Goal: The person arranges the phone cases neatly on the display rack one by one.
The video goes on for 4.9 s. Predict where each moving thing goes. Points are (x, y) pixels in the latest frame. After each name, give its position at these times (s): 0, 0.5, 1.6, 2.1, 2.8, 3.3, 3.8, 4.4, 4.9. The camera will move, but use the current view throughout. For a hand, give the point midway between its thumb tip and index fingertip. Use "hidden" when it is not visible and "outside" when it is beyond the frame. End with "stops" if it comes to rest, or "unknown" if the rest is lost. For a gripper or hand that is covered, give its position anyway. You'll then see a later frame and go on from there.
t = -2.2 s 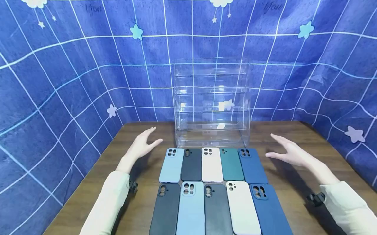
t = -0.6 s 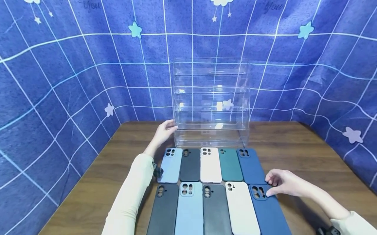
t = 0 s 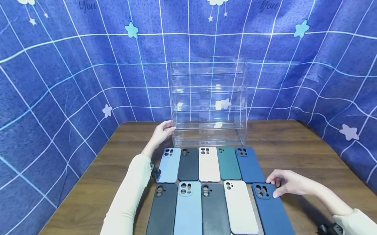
navy blue phone case: (273, 210) (286, 210) (286, 203) (286, 197) (282, 178) (276, 162) (269, 141) (259, 111) (252, 91)
right hand: (267, 189) (276, 188) (278, 184) (281, 179) (280, 154) (280, 142) (275, 121) (269, 92) (264, 71)

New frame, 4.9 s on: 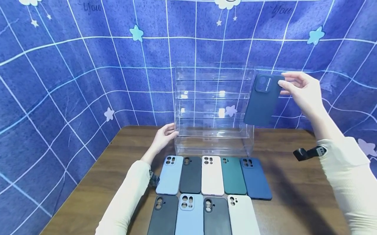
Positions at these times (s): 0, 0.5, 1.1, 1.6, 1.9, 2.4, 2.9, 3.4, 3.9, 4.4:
navy blue phone case: (263, 100) (254, 81) (248, 61) (241, 52) (240, 51) (235, 51) (231, 56) stops
right hand: (276, 78) (267, 62) (261, 44) (255, 37) (253, 34) (244, 35) (240, 42) (232, 55) (233, 56) (238, 53)

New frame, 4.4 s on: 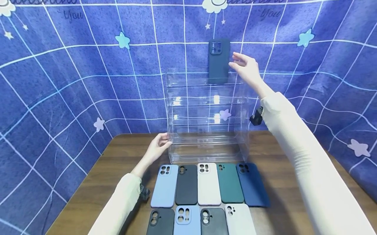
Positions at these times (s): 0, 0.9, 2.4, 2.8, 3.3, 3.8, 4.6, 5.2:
right hand: (228, 57) (230, 72) (234, 140) (234, 160) (232, 179) (234, 196) (235, 209) (241, 212)

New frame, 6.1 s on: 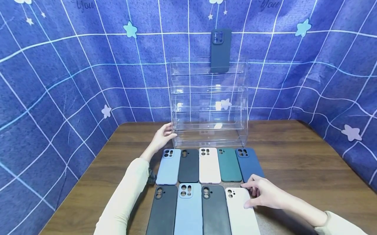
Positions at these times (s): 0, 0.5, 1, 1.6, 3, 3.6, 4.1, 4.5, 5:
pale pinkish-white phone case: (243, 214) (244, 214) (245, 208) (245, 191) (240, 149) (234, 123) (230, 99) (226, 84) (219, 67)
right hand: (238, 195) (243, 198) (241, 184) (243, 165) (245, 127) (241, 102) (238, 77) (235, 64) (229, 47)

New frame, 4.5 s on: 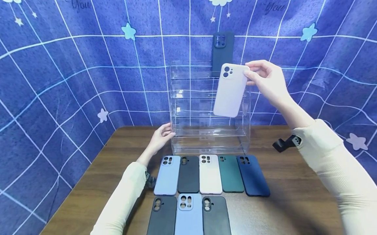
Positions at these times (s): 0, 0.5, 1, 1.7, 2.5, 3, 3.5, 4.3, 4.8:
pale pinkish-white phone case: (230, 91) (223, 73) (214, 62) (207, 51) (199, 53) (192, 57) stops
right hand: (240, 69) (233, 51) (224, 43) (215, 34) (206, 36) (199, 43) (197, 50) (211, 54) (221, 67)

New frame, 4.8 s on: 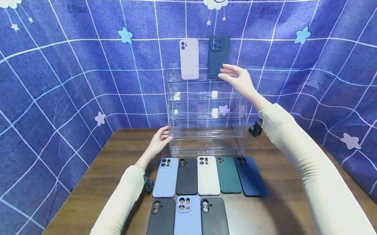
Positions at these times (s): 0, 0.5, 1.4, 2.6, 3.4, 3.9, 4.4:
right hand: (217, 70) (222, 87) (215, 130) (212, 175) (211, 200) (214, 203) (214, 208)

